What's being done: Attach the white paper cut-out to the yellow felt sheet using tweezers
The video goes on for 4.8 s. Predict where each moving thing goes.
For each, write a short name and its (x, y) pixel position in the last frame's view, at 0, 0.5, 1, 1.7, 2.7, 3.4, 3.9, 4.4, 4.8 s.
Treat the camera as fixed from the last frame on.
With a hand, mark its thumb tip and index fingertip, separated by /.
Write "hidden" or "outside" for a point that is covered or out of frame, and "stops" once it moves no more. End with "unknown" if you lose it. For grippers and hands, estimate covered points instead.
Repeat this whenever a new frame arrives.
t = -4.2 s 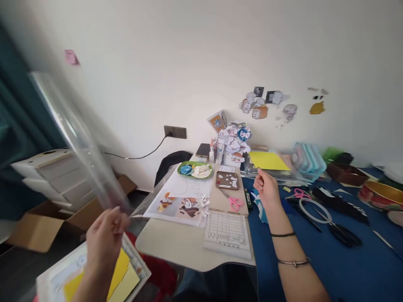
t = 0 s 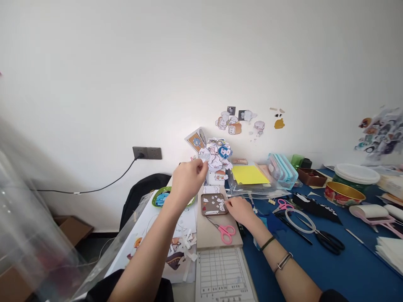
clear plastic bag of felt sheets: (255, 185) (255, 185) (255, 185) (255, 185) (255, 185) (252, 183) (252, 177) stops
left hand: (207, 163)/(200, 177) (205, 166)/(200, 177) (203, 169)/(202, 175) (205, 172)/(205, 169) (214, 177)/(215, 177) (270, 204)/(268, 196) (263, 190)/(257, 179) (261, 186)/(259, 173) (262, 189)/(262, 180)
right hand: (227, 202)/(229, 211) (228, 204)/(230, 214) (229, 203)/(231, 212) (239, 190)/(239, 199) (260, 187)/(258, 187) (271, 188)/(269, 182) (272, 188)/(269, 170) (269, 187)/(271, 168) (268, 184)/(272, 168)

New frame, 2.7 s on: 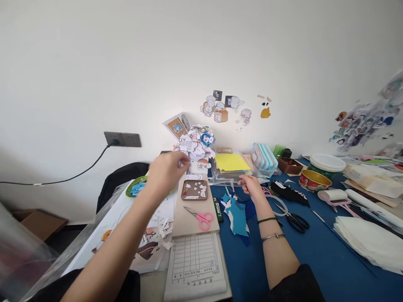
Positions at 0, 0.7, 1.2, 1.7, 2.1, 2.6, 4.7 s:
clear plastic bag of felt sheets: (232, 174) (234, 172) (234, 167) (234, 165) stops
left hand: (191, 166)/(192, 167) (248, 192)/(247, 185) (243, 179)/(238, 168) (241, 176)/(240, 162) (242, 178)/(243, 169) (241, 177)/(241, 165) (229, 172)/(234, 157)
right hand: (241, 176)/(239, 176) (251, 177)/(249, 172) (251, 177)/(251, 160) (249, 176)/(253, 158) (248, 173)/(253, 158) (243, 174)/(245, 164) (238, 181)/(234, 174)

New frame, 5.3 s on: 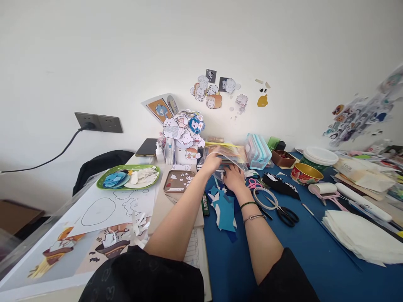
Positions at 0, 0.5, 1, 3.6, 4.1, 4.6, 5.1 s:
clear pencil pouch with teal zippers: (258, 150) (258, 150) (258, 150) (258, 150) (255, 149) (257, 151) (261, 134)
clear plastic bag of felt sheets: (227, 154) (227, 155) (227, 155) (225, 155) (234, 163) stops
right hand: (226, 175)/(223, 167) (226, 173)/(224, 159) (226, 174)/(223, 161) (240, 167)/(231, 163) (257, 150)/(264, 145) (268, 155)/(266, 154) (280, 139)/(278, 138)

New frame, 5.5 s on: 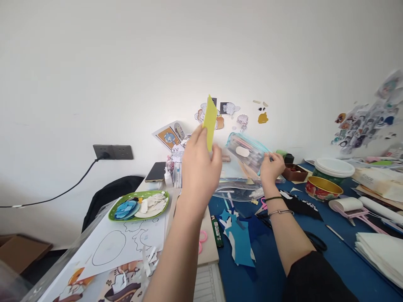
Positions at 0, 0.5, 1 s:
yellow felt sheet: (210, 122) (222, 107) (216, 103)
clear pencil pouch with teal zippers: (248, 156) (236, 163) (232, 163)
left hand: (215, 144)/(211, 128) (222, 142)/(223, 120) (206, 139)/(212, 115)
right hand: (268, 154)/(265, 154) (245, 159)/(242, 159) (240, 162)/(245, 159)

